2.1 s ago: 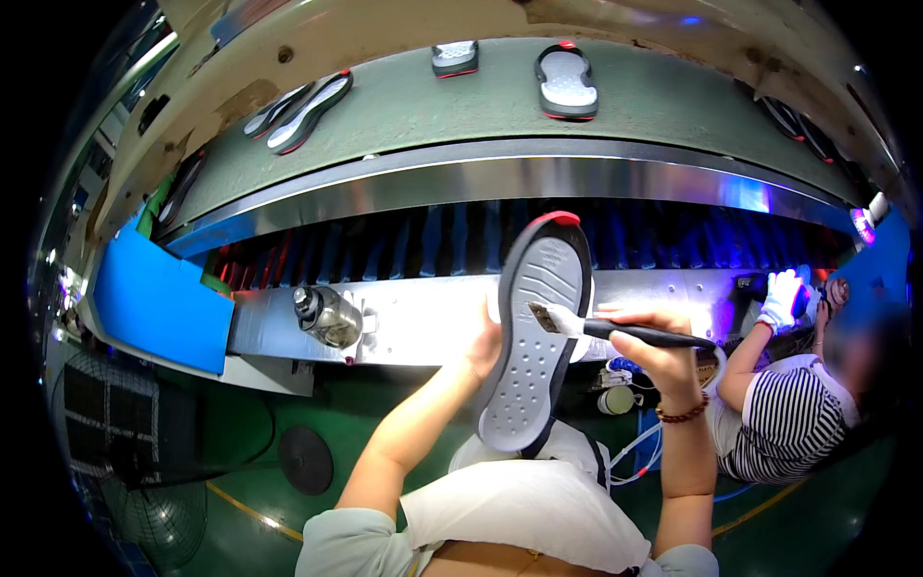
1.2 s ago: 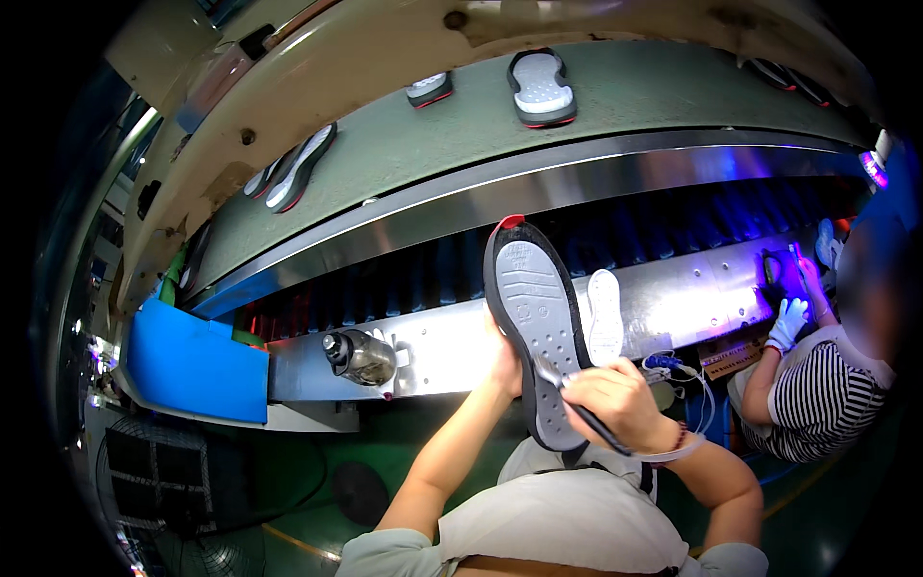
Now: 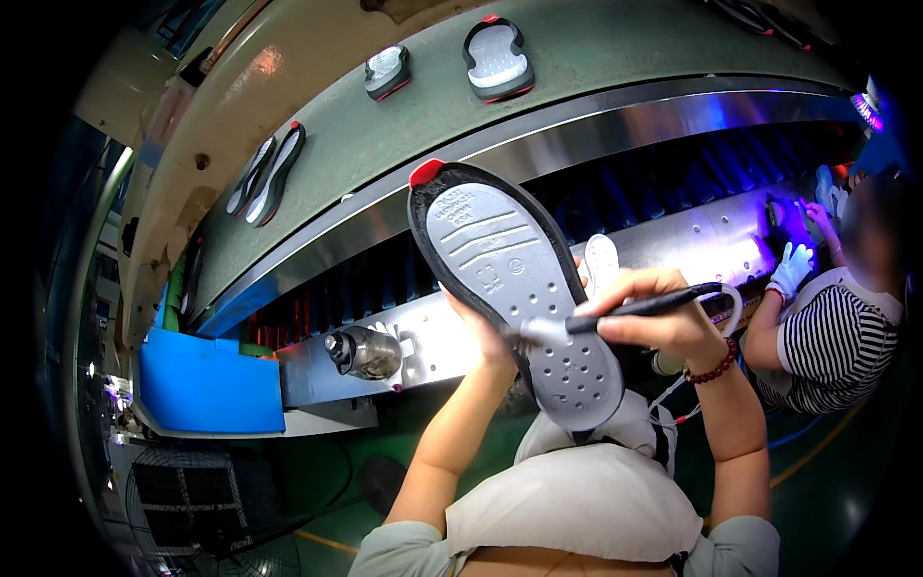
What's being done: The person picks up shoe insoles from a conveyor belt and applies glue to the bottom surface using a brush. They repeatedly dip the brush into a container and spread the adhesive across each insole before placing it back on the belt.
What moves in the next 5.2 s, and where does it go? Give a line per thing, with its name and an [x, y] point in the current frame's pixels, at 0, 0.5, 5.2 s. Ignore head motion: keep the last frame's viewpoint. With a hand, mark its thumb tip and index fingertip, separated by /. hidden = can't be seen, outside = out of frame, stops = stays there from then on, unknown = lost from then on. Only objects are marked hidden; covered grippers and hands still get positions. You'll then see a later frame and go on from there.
black-handled glue brush with tube: [613, 314] [615, 359] [628, 347]
grey and black shoe sole with red tip: [516, 296] [481, 277] hidden
left hand: [438, 283]/[531, 240] [398, 284]/[488, 209] unknown
right hand: [603, 332]/[591, 315] [607, 376]/[596, 360] [627, 366]/[609, 346]

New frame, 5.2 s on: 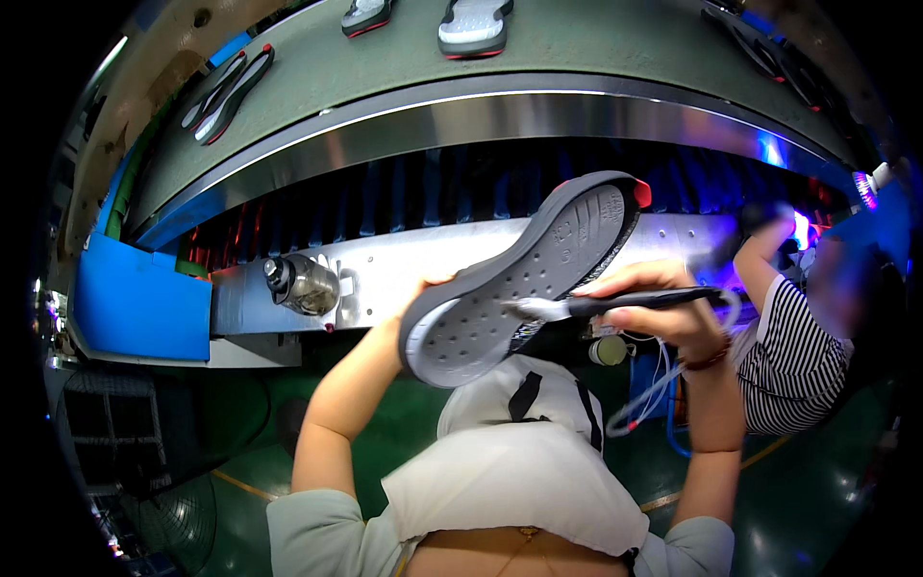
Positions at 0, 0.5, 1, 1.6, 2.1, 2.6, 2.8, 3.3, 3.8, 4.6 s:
black-handled glue brush with tube: [606, 303] [571, 304] [615, 294] [636, 284] [644, 340] [637, 357] [631, 352] [598, 323] [610, 313] [647, 328]
grey and black shoe sole with red tip: hidden hidden hidden [496, 282] [516, 283] outside stops
right hand: [602, 323]/[586, 298] [558, 301]/[573, 282] [654, 283]/[626, 286] [666, 285]/[643, 283] [669, 342]/[654, 337] [659, 359]/[647, 354] [654, 356]/[640, 351] [625, 321]/[609, 321] [623, 310]/[608, 303] [660, 328]/[646, 322]

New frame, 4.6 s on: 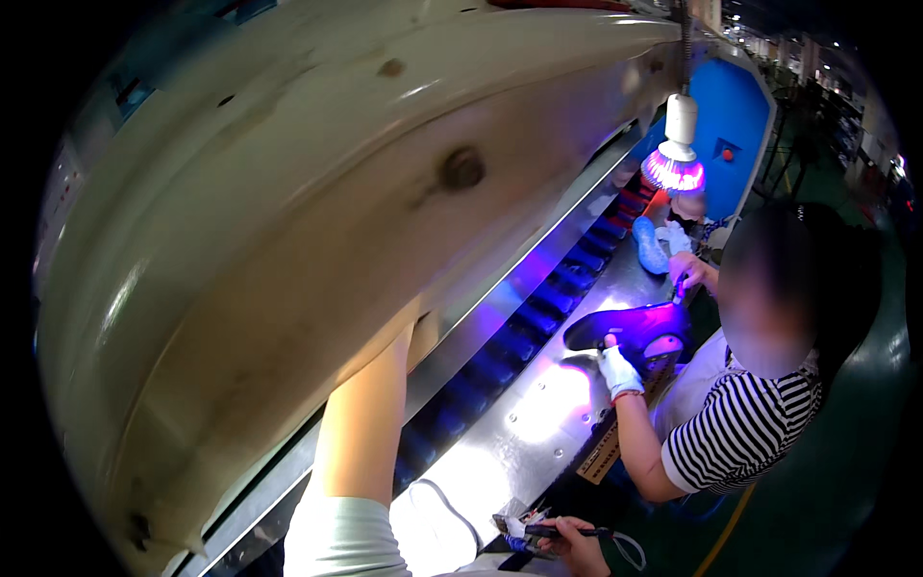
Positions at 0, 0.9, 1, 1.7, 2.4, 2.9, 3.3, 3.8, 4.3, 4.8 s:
black-handled glue brush with tube: [545, 531] [478, 533] [482, 540] [459, 562] outside outside outside outside outside outside
grey and black shoe sole with red tip: hidden [294, 516] [306, 533] outside outside outside outside outside outside outside
left hand: [467, 221]/[445, 209] [305, 576]/[306, 541] outside/[312, 553] outside/[338, 571] outside/[349, 572] outside/[367, 566] outside/[337, 570] outside/[323, 560] outside/[276, 566] outside/[268, 560]
right hand: [558, 521]/[543, 523] [482, 540]/[484, 528] [484, 544]/[487, 532] [463, 565]/[457, 553] outside outside outside outside outside outside

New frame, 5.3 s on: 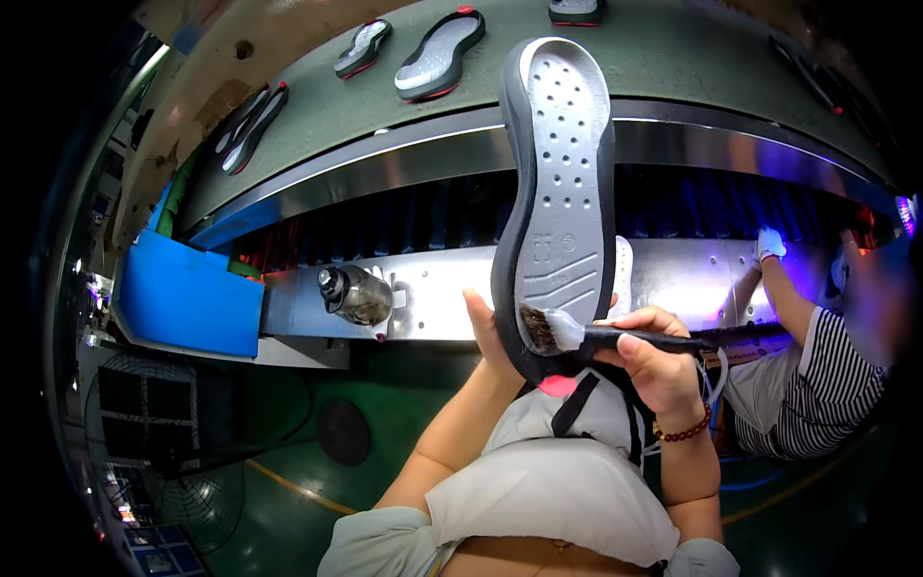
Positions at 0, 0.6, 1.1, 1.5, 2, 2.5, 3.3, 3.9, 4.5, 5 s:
black-handled glue brush with tube: [609, 336] [621, 328] [631, 336] [629, 340] [664, 319] [638, 328] [606, 378] [637, 257] [698, 296] [684, 330]
grey and black shoe sole with red tip: [558, 209] [565, 180] [590, 191] [612, 296] [577, 299] [511, 269] [538, 281] [578, 260] [612, 222] [538, 202]
left hand: [451, 284]/[563, 243] [487, 237]/[535, 214] [490, 216]/[540, 206] [557, 271]/[585, 277] [502, 276]/[529, 284] [436, 247]/[490, 226] [480, 251]/[548, 241] [514, 214]/[564, 211] [533, 191]/[606, 182] [442, 193]/[543, 139]
right hand: [621, 342]/[615, 325] [622, 345]/[619, 322] [643, 354]/[634, 331] [627, 364]/[613, 349] [658, 341]/[643, 325] [640, 345]/[633, 314] [594, 388]/[590, 376] [618, 266]/[615, 247] [682, 300]/[682, 286] [662, 348]/[665, 325]

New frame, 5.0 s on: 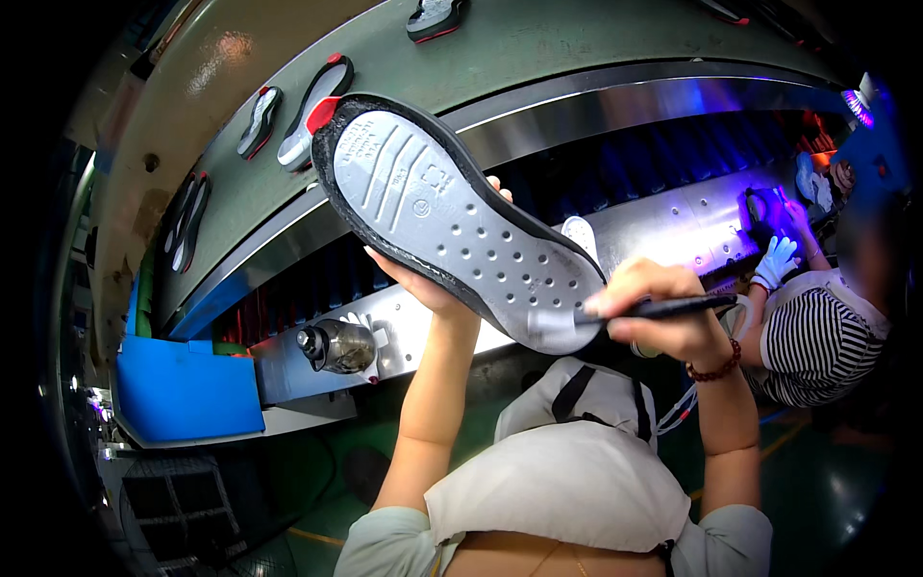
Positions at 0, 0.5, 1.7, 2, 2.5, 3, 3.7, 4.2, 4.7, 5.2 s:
black-handled glue brush with tube: [627, 312] [628, 348] [637, 343] [637, 340] [662, 344] [669, 316] [566, 330] [672, 328] [644, 341] [641, 296]
grey and black shoe sole with red tip: [456, 228] [467, 224] [573, 310] [559, 307] [536, 311] [525, 317] [517, 309] [486, 93] [511, 32] [493, 44]
left hand: [365, 246]/[445, 165] [367, 239]/[457, 168] [505, 303]/[559, 282] [488, 302]/[539, 283] [449, 296]/[498, 281] [435, 297]/[486, 282] [464, 308]/[510, 296] [429, 119]/[492, 96] [511, 56]/[452, 43] [594, 46]/outside
right hand: [610, 334]/[605, 313] [629, 366]/[618, 347] [628, 368]/[614, 360] [634, 358]/[624, 351] [665, 364]/[656, 354] [669, 329]/[658, 314] [552, 333]/[546, 321] [684, 335]/[682, 325] [654, 346]/[656, 338] [644, 297]/[638, 289]

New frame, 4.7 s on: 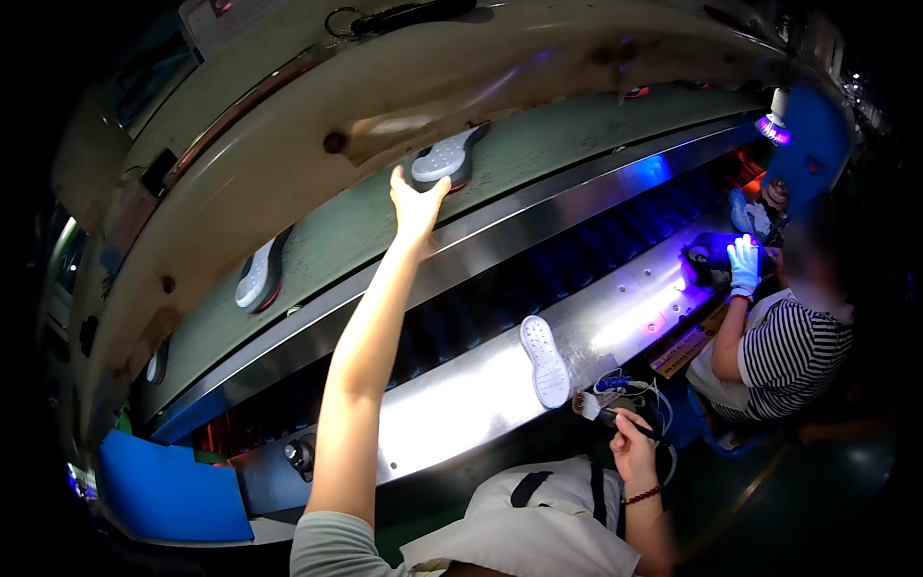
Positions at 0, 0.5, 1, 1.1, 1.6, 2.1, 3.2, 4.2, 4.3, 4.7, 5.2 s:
black-handled glue brush with tube: [609, 417] [597, 378] [637, 375] [639, 377] [608, 365] [608, 367] [458, 394] [529, 403] [538, 430] [566, 426] [574, 440]
grey and black shoe sole with red tip: [447, 156] [428, 172] stops
grey and black shoe sole with red tip: hidden hidden hidden hidden [562, 167] [489, 283] [461, 448] [485, 409] [475, 407] [450, 394] [439, 387]
left hand: [449, 179]/[396, 169] [521, 156]/[488, 113] [617, 115]/[615, 85] [621, 111]/[622, 86] [550, 216]/[531, 197] [448, 366]/[459, 329] [391, 439]/[453, 407] [402, 412]/[448, 365] [386, 418]/[445, 363] [360, 410]/[417, 348] [346, 386]/[396, 342]
right hand: [619, 419]/[619, 411] [600, 378]/[594, 373] [641, 378]/[638, 372] [640, 379]/[637, 374] [609, 364]/[604, 362] [609, 369]/[609, 359] [448, 397]/[444, 388] [521, 419]/[510, 407] [536, 445]/[522, 434] [566, 439]/[552, 430] [576, 454]/[563, 447]

